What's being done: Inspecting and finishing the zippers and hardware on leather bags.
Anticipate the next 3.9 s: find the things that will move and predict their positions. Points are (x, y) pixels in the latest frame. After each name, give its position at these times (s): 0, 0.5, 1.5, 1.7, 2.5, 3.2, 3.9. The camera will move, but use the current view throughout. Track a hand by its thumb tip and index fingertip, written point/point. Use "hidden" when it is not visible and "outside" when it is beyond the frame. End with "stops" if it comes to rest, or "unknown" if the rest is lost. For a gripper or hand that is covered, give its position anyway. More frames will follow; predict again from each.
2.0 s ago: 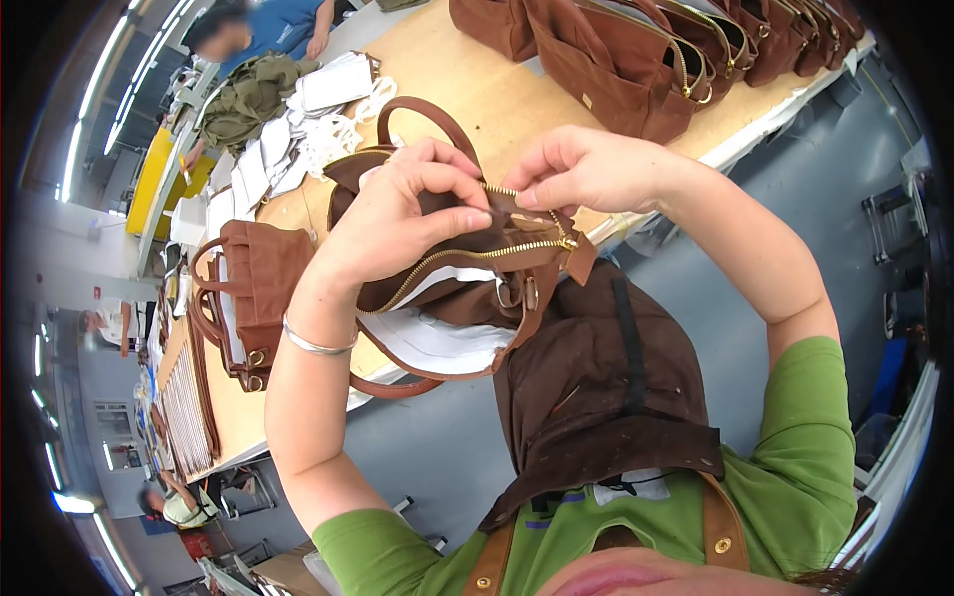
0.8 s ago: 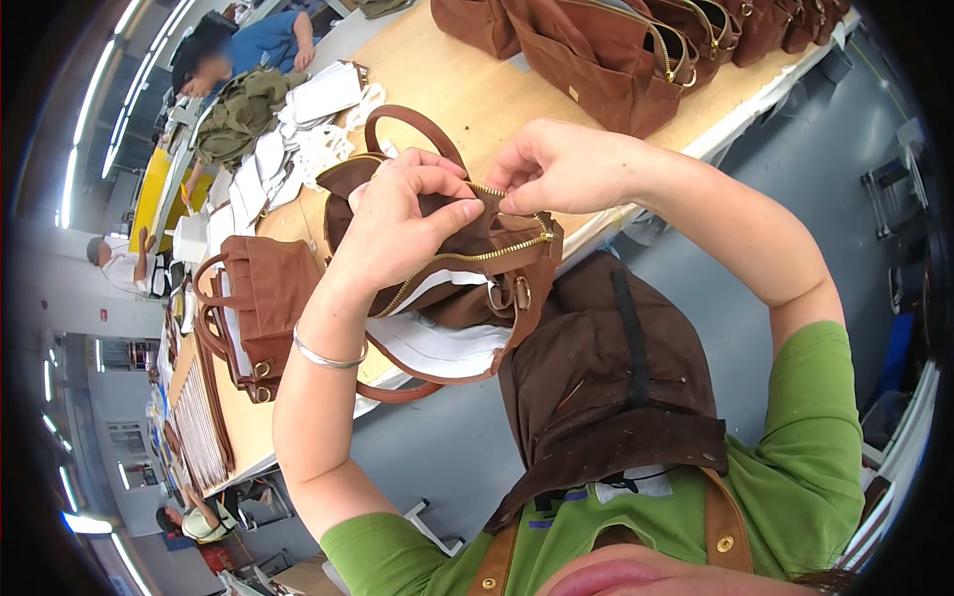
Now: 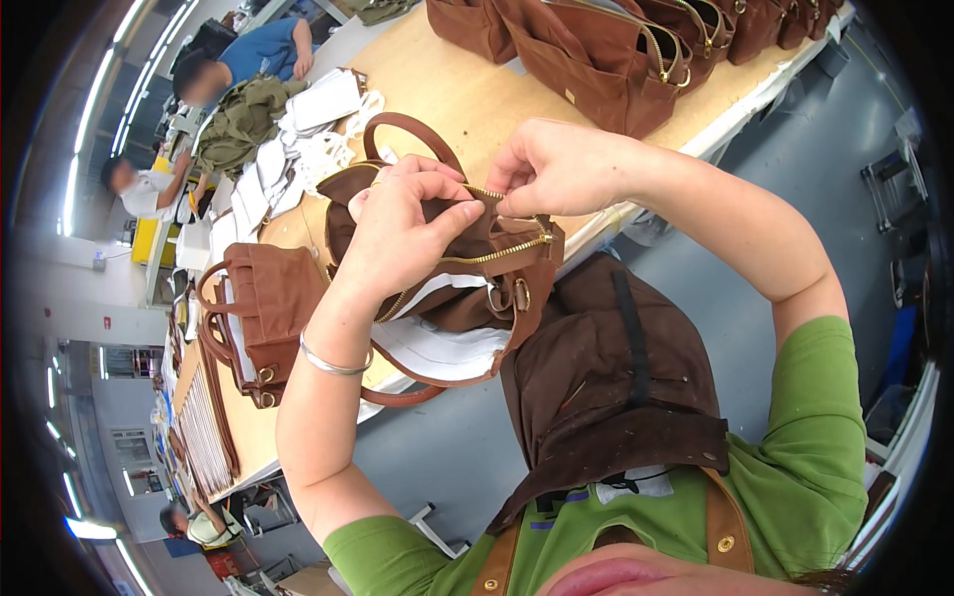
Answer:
left hand: (475, 212)/(464, 209) (478, 211)/(466, 210) (481, 206)/(468, 206) (483, 206)/(470, 204) (483, 210)/(464, 201) (461, 214)/(462, 192) (451, 213)/(453, 196)
right hand: (507, 214)/(505, 212) (509, 207)/(507, 203) (510, 206)/(509, 204) (512, 206)/(511, 204) (507, 202)/(513, 203) (509, 208)/(524, 199) (503, 208)/(516, 199)

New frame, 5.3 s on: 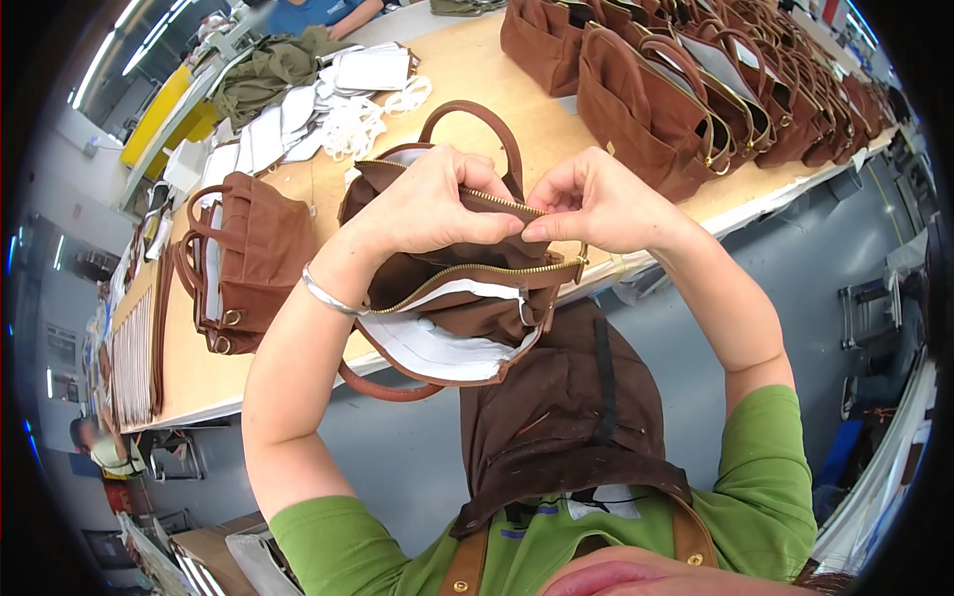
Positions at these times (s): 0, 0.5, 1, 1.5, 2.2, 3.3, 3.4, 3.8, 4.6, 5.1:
brown zippered handbag: (458, 268) (457, 268) (454, 273) (454, 270) (454, 273) (445, 241) (487, 224) (488, 233) (483, 240) (490, 225)
left hand: (509, 234)/(504, 224) (512, 236)/(501, 232) (495, 234)/(497, 228) (497, 232)/(497, 224) (503, 230)/(502, 223) (313, 223)/(300, 179) (380, 255)/(355, 205) (442, 237)/(431, 214) (434, 231)/(432, 226) (459, 251)/(448, 238)
right hand: (528, 243)/(533, 229) (527, 245)/(533, 233) (529, 250)/(536, 238) (520, 243)/(533, 235) (531, 237)/(524, 228) (558, 204)/(524, 148) (561, 275)/(526, 211) (481, 203)/(464, 170) (470, 227)/(470, 221) (466, 224)/(477, 216)

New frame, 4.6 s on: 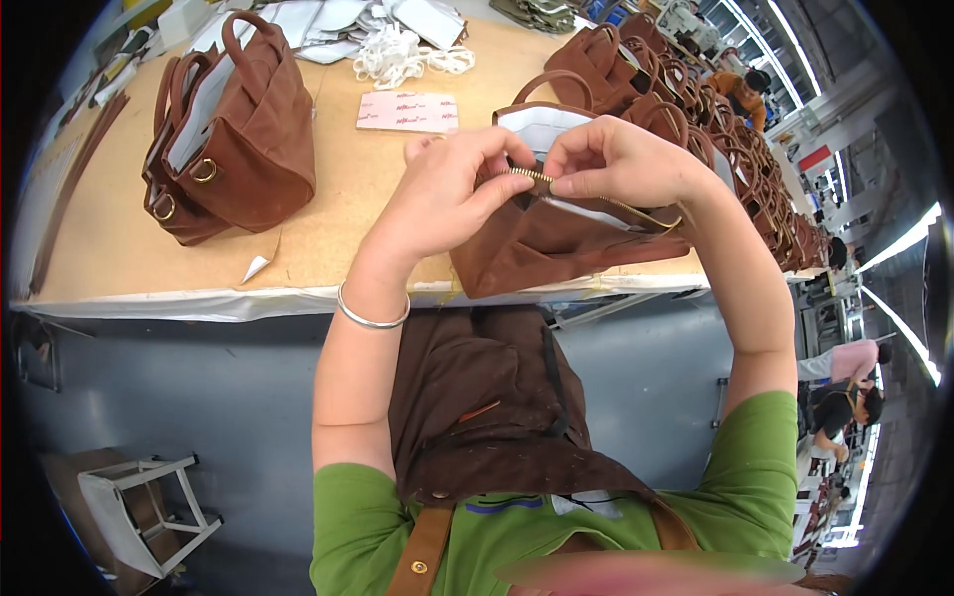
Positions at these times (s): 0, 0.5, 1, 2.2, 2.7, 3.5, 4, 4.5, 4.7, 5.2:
left hand: (522, 180)/(517, 176) (527, 209)/(528, 193) (544, 208)/(539, 196) (553, 193)/(538, 194) (551, 193)/(536, 197) (556, 220)/(545, 208) (559, 224)/(545, 216) (563, 225)/(549, 217) (558, 221)/(545, 213) (532, 187)/(531, 186)
right hand: (558, 193)/(553, 189) (554, 189)/(558, 188) (558, 187)/(557, 188) (571, 185)/(565, 179) (567, 192)/(562, 185) (571, 197)/(571, 193) (569, 198)/(572, 195) (563, 207)/(566, 199) (564, 208)/(562, 191) (563, 207)/(573, 194)

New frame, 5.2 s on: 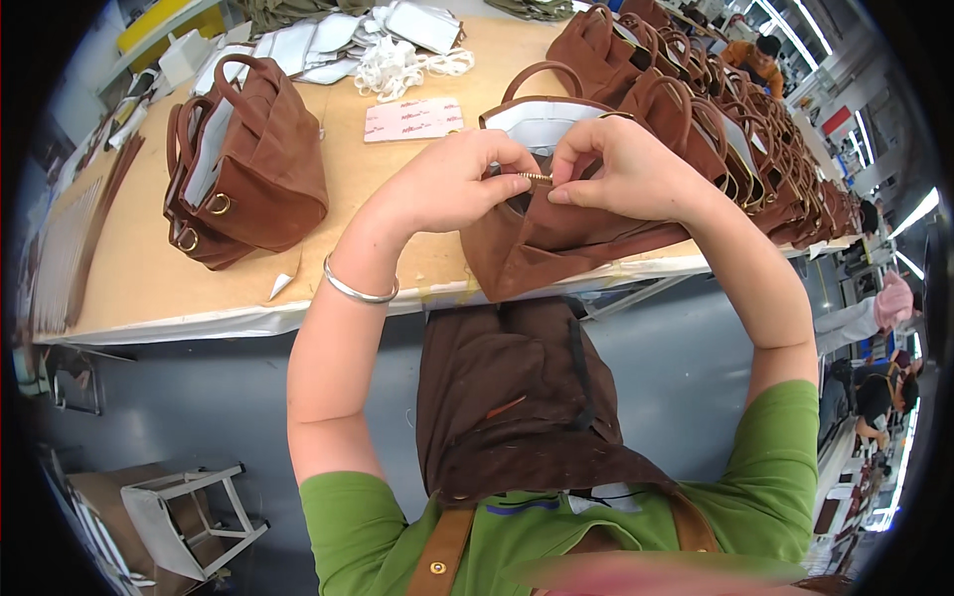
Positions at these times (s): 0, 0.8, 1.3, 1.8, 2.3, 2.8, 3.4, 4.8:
brown zippered handbag: (555, 201) (566, 197) (561, 197) (544, 196) (536, 185) (522, 181) (555, 188) (574, 192)
left hand: (525, 180)/(526, 179) (525, 191)/(512, 188) (510, 192)/(506, 183) (449, 130)/(468, 132) (472, 205)/(486, 198) (466, 189)/(505, 193) (506, 268)/(519, 245) (508, 189)/(501, 189)
right hand: (558, 196)/(569, 182) (564, 206)/(565, 188) (558, 200)/(567, 193) (540, 198)/(535, 179) (603, 191)/(591, 178) (587, 208)/(587, 154) (647, 186)/(635, 163) (612, 249)/(586, 189)

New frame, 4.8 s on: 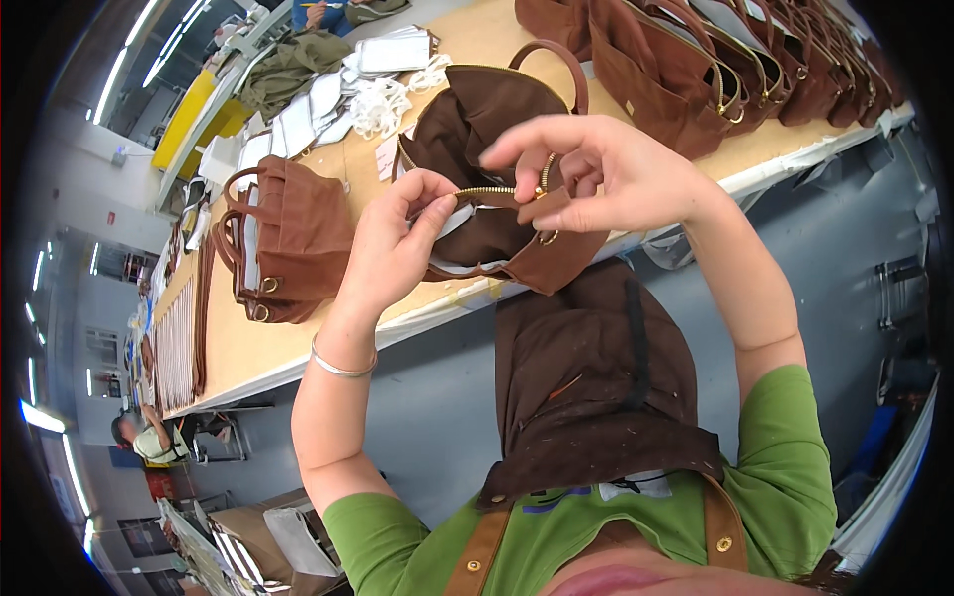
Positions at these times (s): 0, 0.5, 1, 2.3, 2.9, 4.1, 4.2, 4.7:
brown zippered handbag: (504, 179) (485, 172) (480, 180) (475, 176) (480, 188) (486, 172) stops
left hand: (449, 202)/(448, 202) (445, 205)/(444, 203) (437, 206)/(438, 204) (448, 195)/(443, 192) (444, 201)/(436, 184) (476, 233)/(469, 227) (476, 233)/(470, 228) (475, 223)/(468, 220)
right hand: (553, 225)/(496, 178) (499, 172)/(464, 153) (494, 180)/(483, 160) (491, 216)/(499, 213) (489, 215)/(484, 207) (516, 215)/(508, 213) (516, 216)/(508, 214) (524, 226)/(522, 224)

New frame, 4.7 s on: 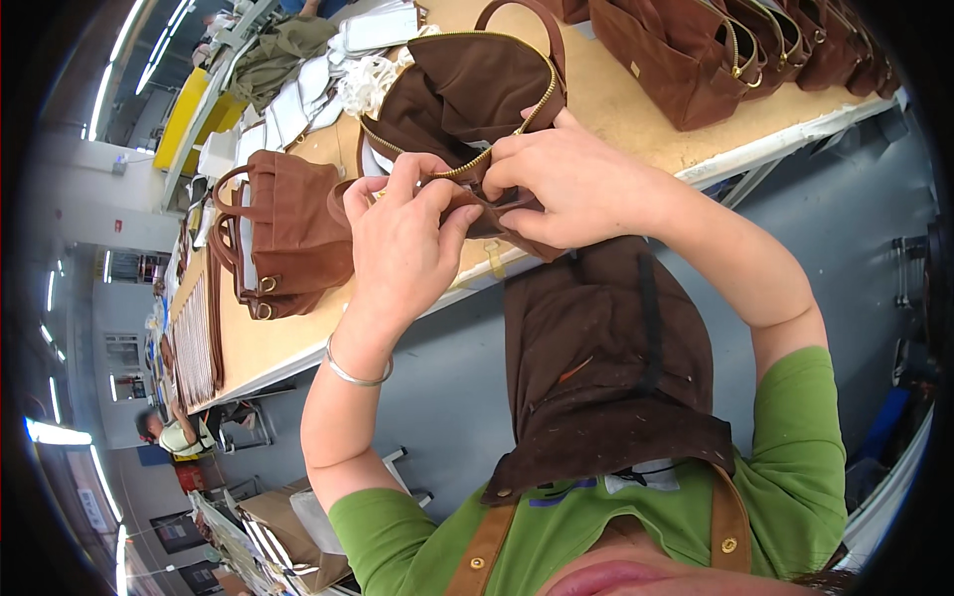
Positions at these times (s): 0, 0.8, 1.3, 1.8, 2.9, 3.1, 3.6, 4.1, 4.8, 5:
left hand: (465, 209)/(457, 206) (474, 208)/(461, 202) (472, 208)/(460, 202) (471, 211)/(462, 203) (472, 188)/(462, 185) (473, 180)/(465, 174) (479, 170)/(466, 170) (480, 177)/(465, 185) stops
right hand: (520, 209)/(518, 206) (509, 214)/(513, 205) (506, 214)/(508, 201) (508, 212)/(508, 203) (528, 159)/(515, 133) (523, 159)/(518, 144) (517, 161)/(511, 144) (520, 164)/(511, 150) stops

